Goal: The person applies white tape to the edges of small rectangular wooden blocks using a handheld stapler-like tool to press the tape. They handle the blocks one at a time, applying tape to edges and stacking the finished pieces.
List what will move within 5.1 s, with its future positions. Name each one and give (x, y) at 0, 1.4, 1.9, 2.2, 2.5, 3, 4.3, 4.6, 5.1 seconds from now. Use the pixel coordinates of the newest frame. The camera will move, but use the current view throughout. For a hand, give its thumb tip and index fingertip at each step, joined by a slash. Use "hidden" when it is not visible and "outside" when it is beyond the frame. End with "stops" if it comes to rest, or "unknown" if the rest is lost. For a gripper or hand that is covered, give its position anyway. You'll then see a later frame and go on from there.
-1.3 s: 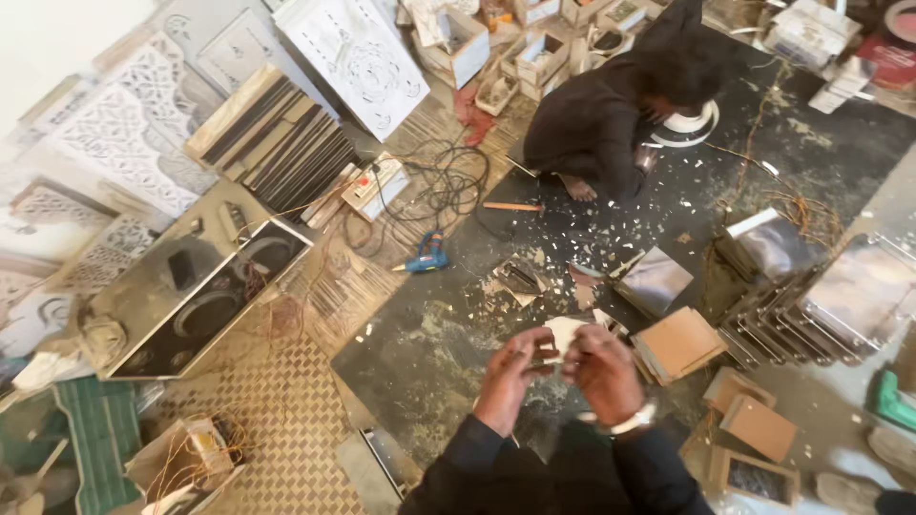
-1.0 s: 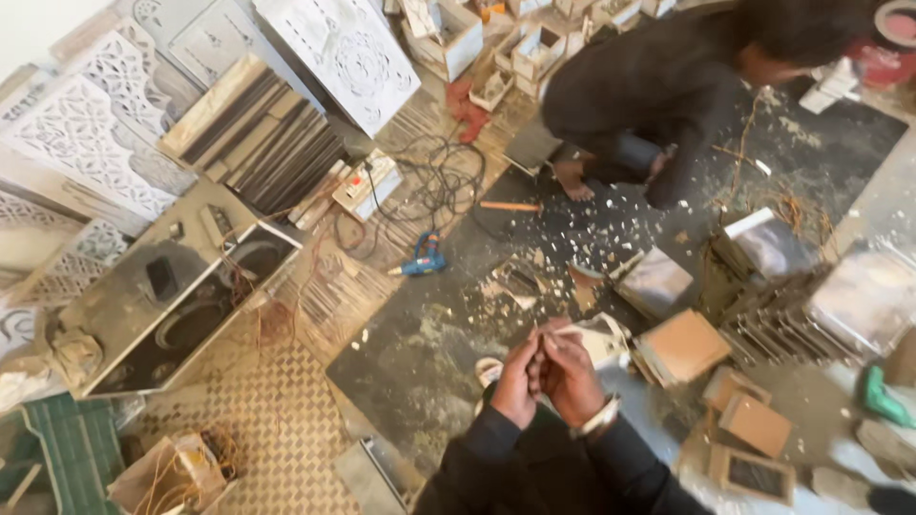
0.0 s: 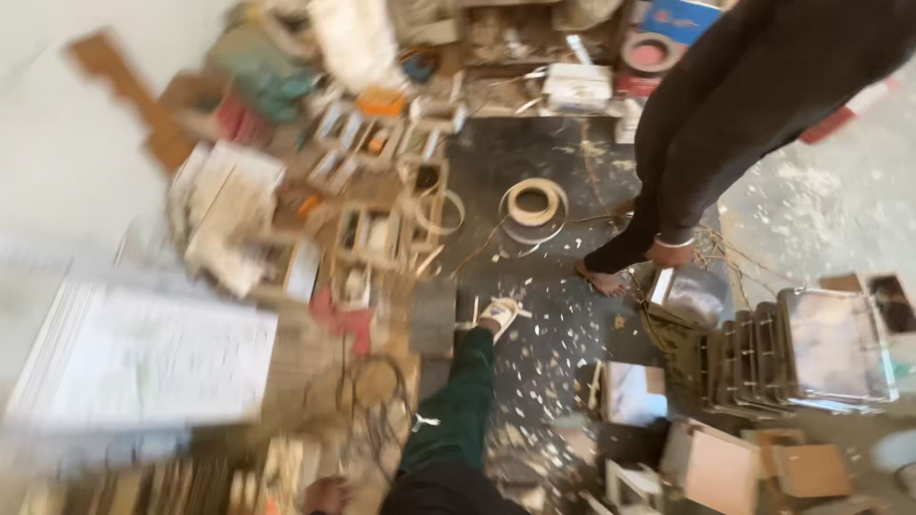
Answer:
wooden block with white edge: (657, 308) (657, 308) (657, 308) (657, 308) (657, 308) (657, 308) (607, 345) (585, 350) (533, 418)
pink marbled square panel: (633, 392) (622, 415) (609, 419) (606, 405) (609, 411) (612, 438) (592, 408) stops
dark marbled square panel: (696, 295) (696, 295) (696, 295) (696, 295) (696, 295) (696, 295) (640, 333) (620, 333) (544, 332)
left hand: (365, 446)/(365, 448) (584, 368)/(598, 365) (590, 401)/(615, 383) (595, 386)/(600, 386) (597, 390)/(604, 389) (617, 388)/(644, 377) (639, 330)/(656, 312) (619, 328)/(624, 313) (573, 256)/(583, 244)
right hand: (649, 465)/(646, 475) (583, 380)/(639, 391) (593, 400)/(614, 395) (596, 415)/(629, 441) (592, 434)/(614, 439) (595, 426)/(630, 471) (632, 340)/(649, 359) (619, 349)/(630, 357) (554, 419)/(579, 431)

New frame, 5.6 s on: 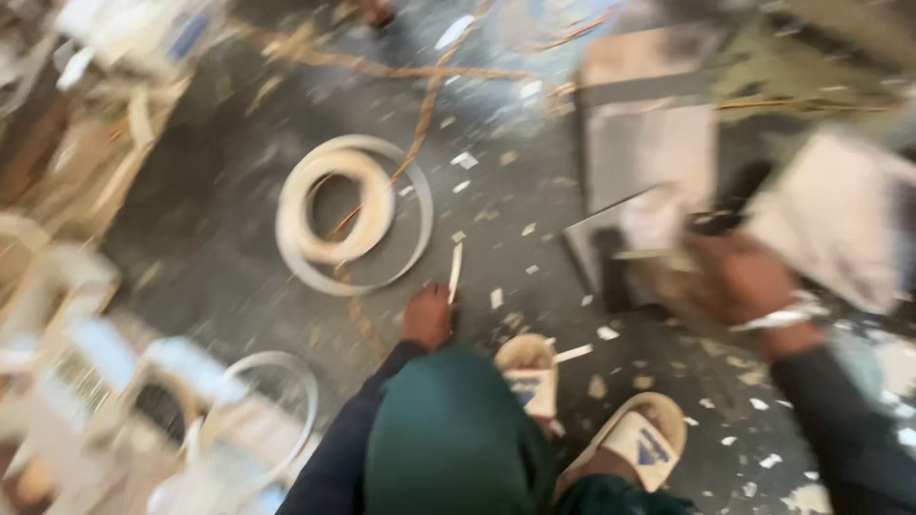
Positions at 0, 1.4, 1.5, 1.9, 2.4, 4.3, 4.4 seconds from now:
wooden block with white edge: (676, 279) (625, 296) (623, 294) (621, 293) (636, 281) (586, 294) (589, 283)
left hand: (460, 298)/(453, 281) (500, 169)/(512, 132) (415, 168)/(411, 129) (443, 278)/(443, 259) (466, 301)/(481, 283) unknown
right hand: (686, 285)/(688, 236) (661, 320)/(667, 297) (653, 321)/(666, 298) (652, 313)/(664, 291) (670, 307)/(683, 289) (614, 308)/(617, 290) (613, 296)/(621, 279)

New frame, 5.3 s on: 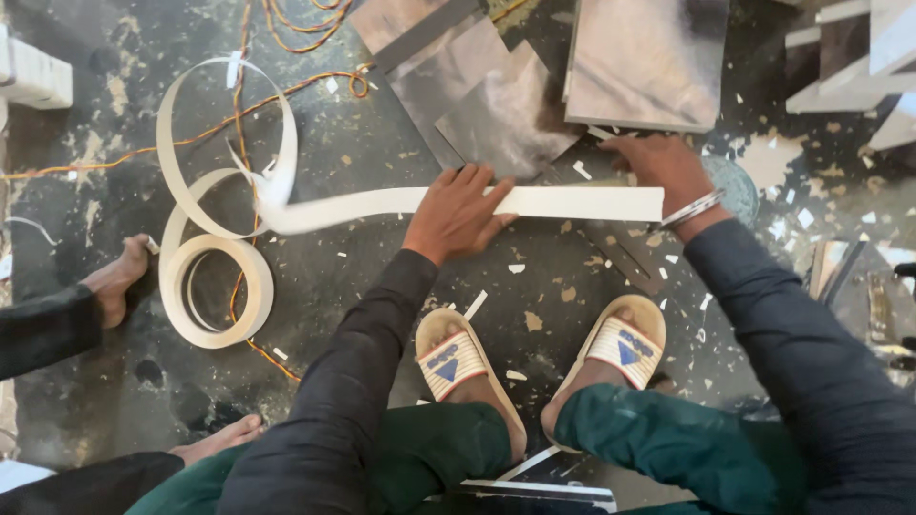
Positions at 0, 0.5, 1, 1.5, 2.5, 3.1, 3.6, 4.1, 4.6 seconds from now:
roll of white edge tape: (216, 290) (228, 285) (232, 283) (238, 282) (234, 272) (238, 266) (241, 265) (244, 244) (242, 251)
metal iron with black handle: (873, 308) (873, 308) (873, 308) (873, 308) (875, 298) (879, 293) (874, 298) (788, 228) (716, 180)
wooden block with white edge: (561, 205) (553, 191) (557, 191) (573, 193) (585, 195) (588, 192) (589, 189) stops
left hand: (511, 217)/(505, 179) (506, 218)/(493, 179) (528, 216)/(538, 166) (549, 211)/(556, 171) (577, 214)/(565, 166) (583, 212)/(569, 173) (585, 206)/(571, 168) (588, 204)/(570, 168) (572, 193)/(569, 170)
right hand: (586, 173)/(583, 130) (636, 216)/(601, 130) (597, 200)/(594, 159) (720, 221)/(719, 140) (899, 234)/(876, 258) (906, 221)/(892, 245) (884, 236)/(880, 270) (842, 182)/(814, 192) (737, 128)/(734, 154)

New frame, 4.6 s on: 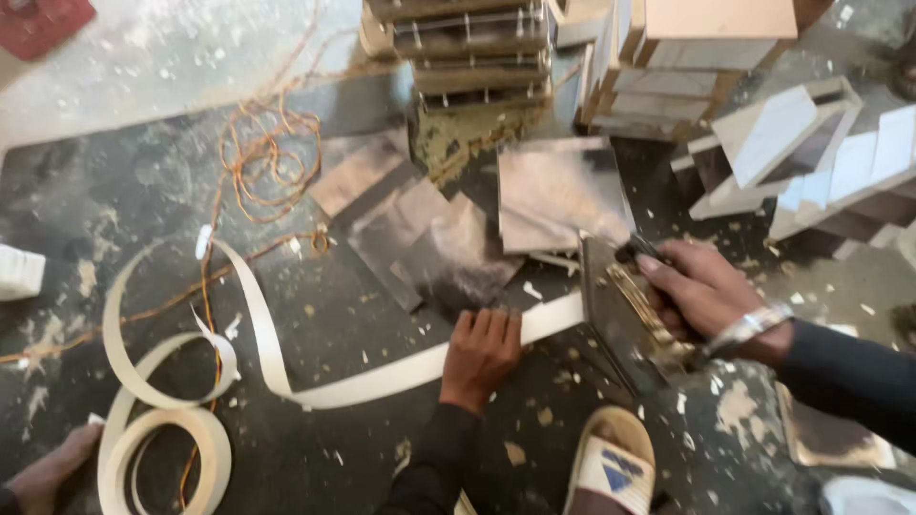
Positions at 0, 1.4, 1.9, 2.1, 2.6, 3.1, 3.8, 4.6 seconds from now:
roll of white edge tape: (167, 462) (158, 470) (154, 468) (155, 468) (155, 468) (148, 466) (101, 483) (90, 490)
metal iron with black handle: (637, 315) (582, 302) (555, 304) (550, 306) (540, 309) (521, 310) (519, 303) (503, 309)
wooden block with white edge: (538, 322) (537, 324) (531, 327) (524, 327) (522, 328) (503, 334) (496, 329) (497, 344)
left hand: (519, 331)/(511, 310) (544, 338)/(511, 313) (537, 344)/(509, 313) (535, 345)/(506, 314) (532, 345)/(507, 319) (487, 360)/(477, 322) (477, 371)/(465, 322) (470, 380)/(460, 341)
right hand: (644, 262)/(650, 283) (608, 252)/(614, 270) (579, 258)/(603, 256) (573, 260)/(596, 256) (561, 253)/(575, 281) (541, 253)/(552, 284) (530, 244)/(545, 272) (531, 257)/(550, 290)

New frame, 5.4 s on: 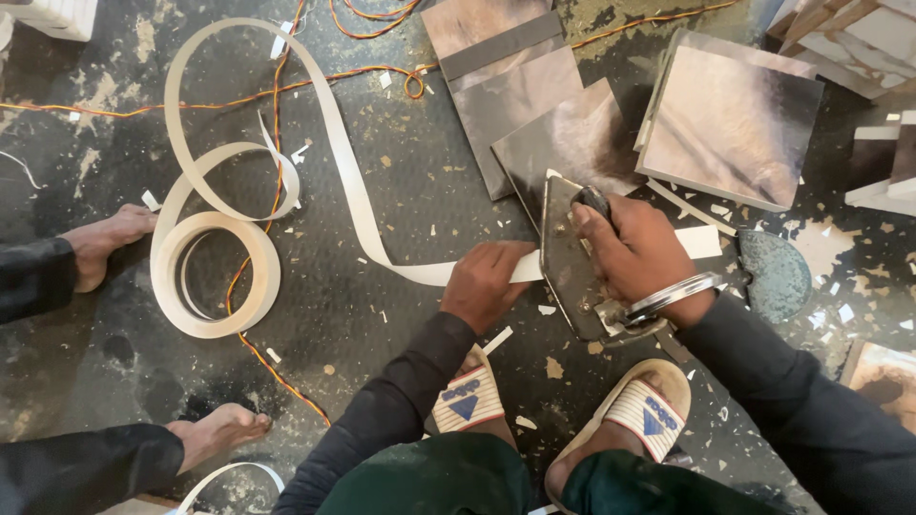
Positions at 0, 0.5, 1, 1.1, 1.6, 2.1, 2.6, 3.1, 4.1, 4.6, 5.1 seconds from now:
metal iron with black handle: (584, 257) (576, 259) (569, 257) (568, 257) (571, 257) (597, 254) (623, 252) (668, 247) (679, 250) (596, 251) (575, 254)
wooden block with white edge: (532, 266) (522, 267) (515, 266) (514, 266) (517, 265) (543, 265) (565, 264) (582, 261) (582, 263) (539, 260) (523, 262)
left hand: (529, 280)/(532, 243) (532, 272)/(531, 236) (529, 274)/(525, 234) (527, 275)/(521, 234) (525, 284)/(521, 239) (545, 285)/(541, 243) (531, 280)/(536, 246) (524, 270)/(539, 243) (523, 272)/(538, 248) (530, 273)/(533, 235) (541, 265)/(526, 217)
right hand: (580, 212)/(590, 237) (564, 214)/(586, 230) (559, 216)/(583, 228) (559, 216)/(580, 225) (562, 213)/(585, 221) (593, 212)/(608, 210) (627, 205)/(647, 212) (681, 193)/(705, 206) (690, 196)/(712, 203) (594, 208)/(617, 210) (569, 213)/(599, 216)

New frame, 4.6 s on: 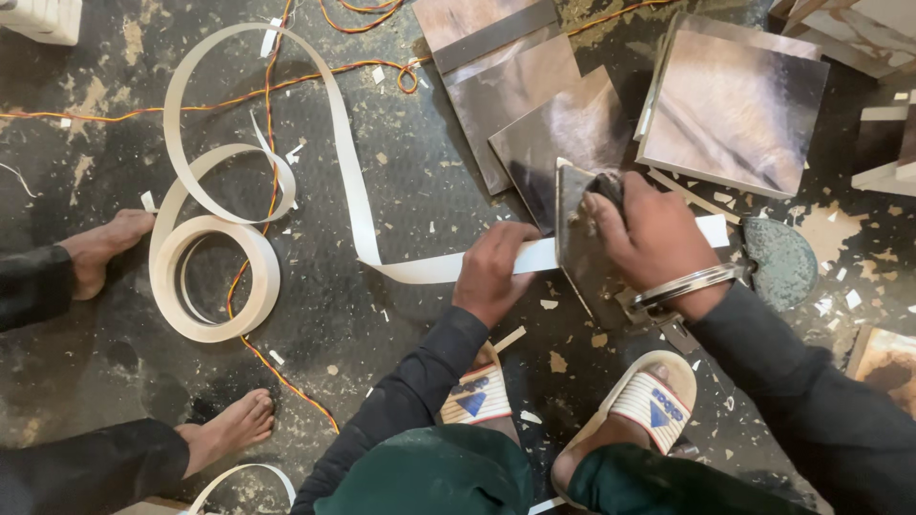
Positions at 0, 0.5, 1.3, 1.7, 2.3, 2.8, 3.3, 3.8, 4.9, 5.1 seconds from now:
metal iron with black handle: (598, 243) (576, 248) (570, 246) (567, 241) (573, 242) (613, 238) (647, 235) (666, 235) (898, 423) (898, 423)
wooden block with white edge: (541, 255) (524, 257) (525, 261) (511, 267) (525, 249) (553, 250) (574, 250) (586, 249) (618, 243) (622, 244)
left hand: (532, 267)/(534, 230) (543, 259)/(526, 211) (545, 230)/(538, 249) (493, 257)/(492, 243) (533, 261)/(531, 222) (557, 273)/(544, 221) (558, 269)/(545, 228) (548, 240)/(545, 229) (532, 239)/(530, 226) (533, 234)/(531, 223)
right hand: (595, 200)/(619, 201) (570, 206)/(601, 208) (565, 210)/(596, 208) (557, 204)/(587, 204) (564, 202)/(594, 193) (610, 193)/(643, 196) (648, 186)/(679, 191) (667, 185)/(699, 190) (883, 358)/(902, 357) (817, 295)/(824, 260)

